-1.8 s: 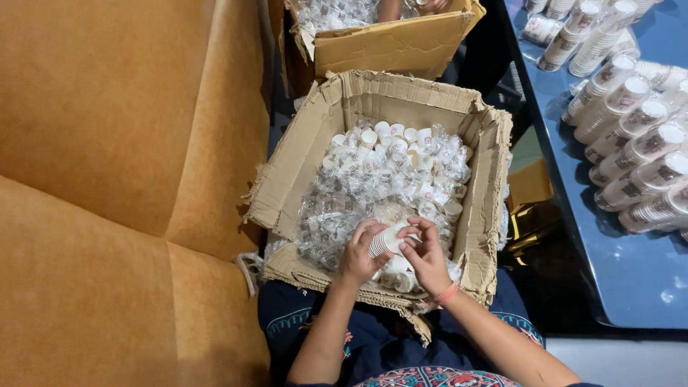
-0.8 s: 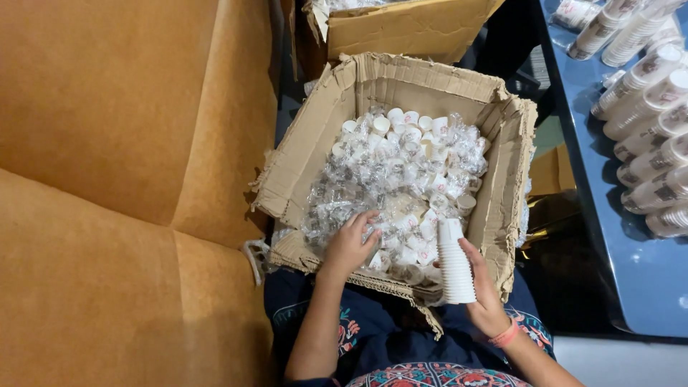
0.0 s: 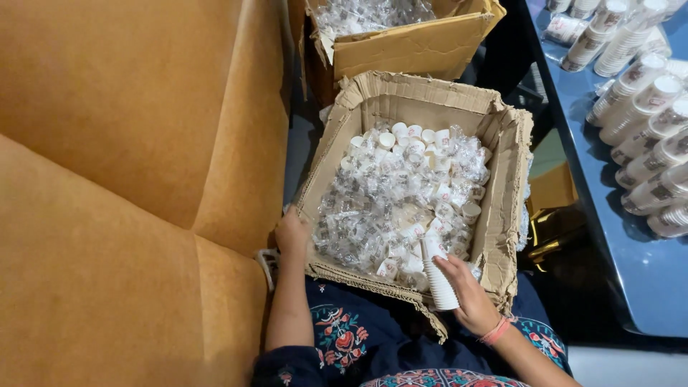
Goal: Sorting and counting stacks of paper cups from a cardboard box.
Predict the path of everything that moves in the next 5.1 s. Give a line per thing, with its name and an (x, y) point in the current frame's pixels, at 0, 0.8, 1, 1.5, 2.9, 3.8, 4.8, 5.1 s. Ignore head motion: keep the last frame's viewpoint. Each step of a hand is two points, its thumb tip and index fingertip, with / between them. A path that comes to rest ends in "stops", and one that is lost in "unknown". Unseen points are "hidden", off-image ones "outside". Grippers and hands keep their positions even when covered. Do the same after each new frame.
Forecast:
stack of white paper cups: (439, 273) (458, 245) (472, 244) (472, 245) (468, 229) (490, 267) (472, 283) (427, 316)
torn cardboard box of cups and wrappers: (409, 193) (387, 185) (390, 189) (384, 181) stops
clear printed plastic sleeve: hidden hidden hidden hidden (408, 257) (379, 222) (354, 234) (362, 218)
left hand: (302, 217)/(296, 206) (286, 232)/(272, 217) (300, 230)/(278, 214) (374, 232)/(380, 214) (392, 286)/(394, 282) (370, 259)/(363, 257) (363, 251)/(364, 245) (365, 245)/(372, 241)
right hand: (450, 293)/(439, 258) (460, 264)/(465, 228) (472, 261)/(480, 227) (472, 267)/(481, 230) (478, 239)/(468, 205) (501, 268)/(488, 237) (479, 271)/(464, 253) (443, 331)/(428, 294)

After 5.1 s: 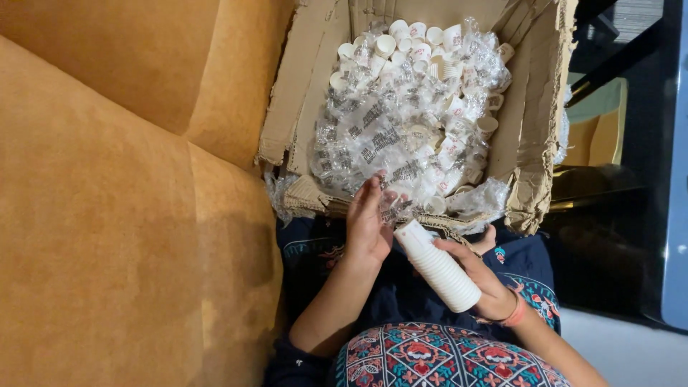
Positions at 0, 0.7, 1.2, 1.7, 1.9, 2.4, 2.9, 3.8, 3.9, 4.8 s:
stack of white paper cups: (436, 266) (443, 258) (511, 233) (517, 230) (486, 264) (529, 235) (537, 217) (498, 221) (504, 216) (495, 228)
clear printed plastic sleeve: (378, 151) (361, 142) (408, 154) (361, 173) (371, 158) (435, 214) (446, 208) (442, 220) (442, 220) (436, 203)
left hand: (376, 182)/(384, 179) (393, 192)/(388, 176) (408, 208)/(415, 197) (409, 220)/(403, 213) (404, 201)/(401, 200) (400, 214)/(401, 200) (394, 205)/(405, 199) (384, 205)/(392, 190) (402, 222)/(417, 199) (433, 216)/(410, 217)
right hand: (453, 283)/(440, 243) (458, 276)/(444, 235) (519, 236)/(512, 202) (520, 226)/(510, 196) (485, 234)/(459, 228) (539, 209)/(504, 198) (549, 218)/(527, 187) (515, 232)/(503, 193) (516, 230)/(512, 189) (498, 252)/(507, 205)

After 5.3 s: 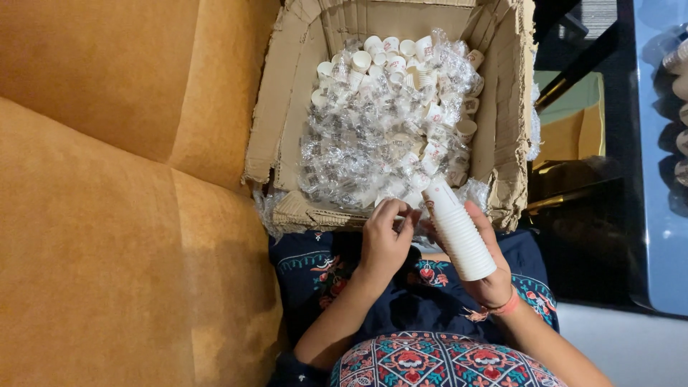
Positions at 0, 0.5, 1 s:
stack of white paper cups: (459, 231) (445, 237) (436, 243)
left hand: (411, 216)/(406, 209) (397, 199)/(387, 200) (396, 197)/(388, 196)
right hand: (469, 247)/(466, 206) (459, 258)/(447, 214) (447, 260)/(434, 220)

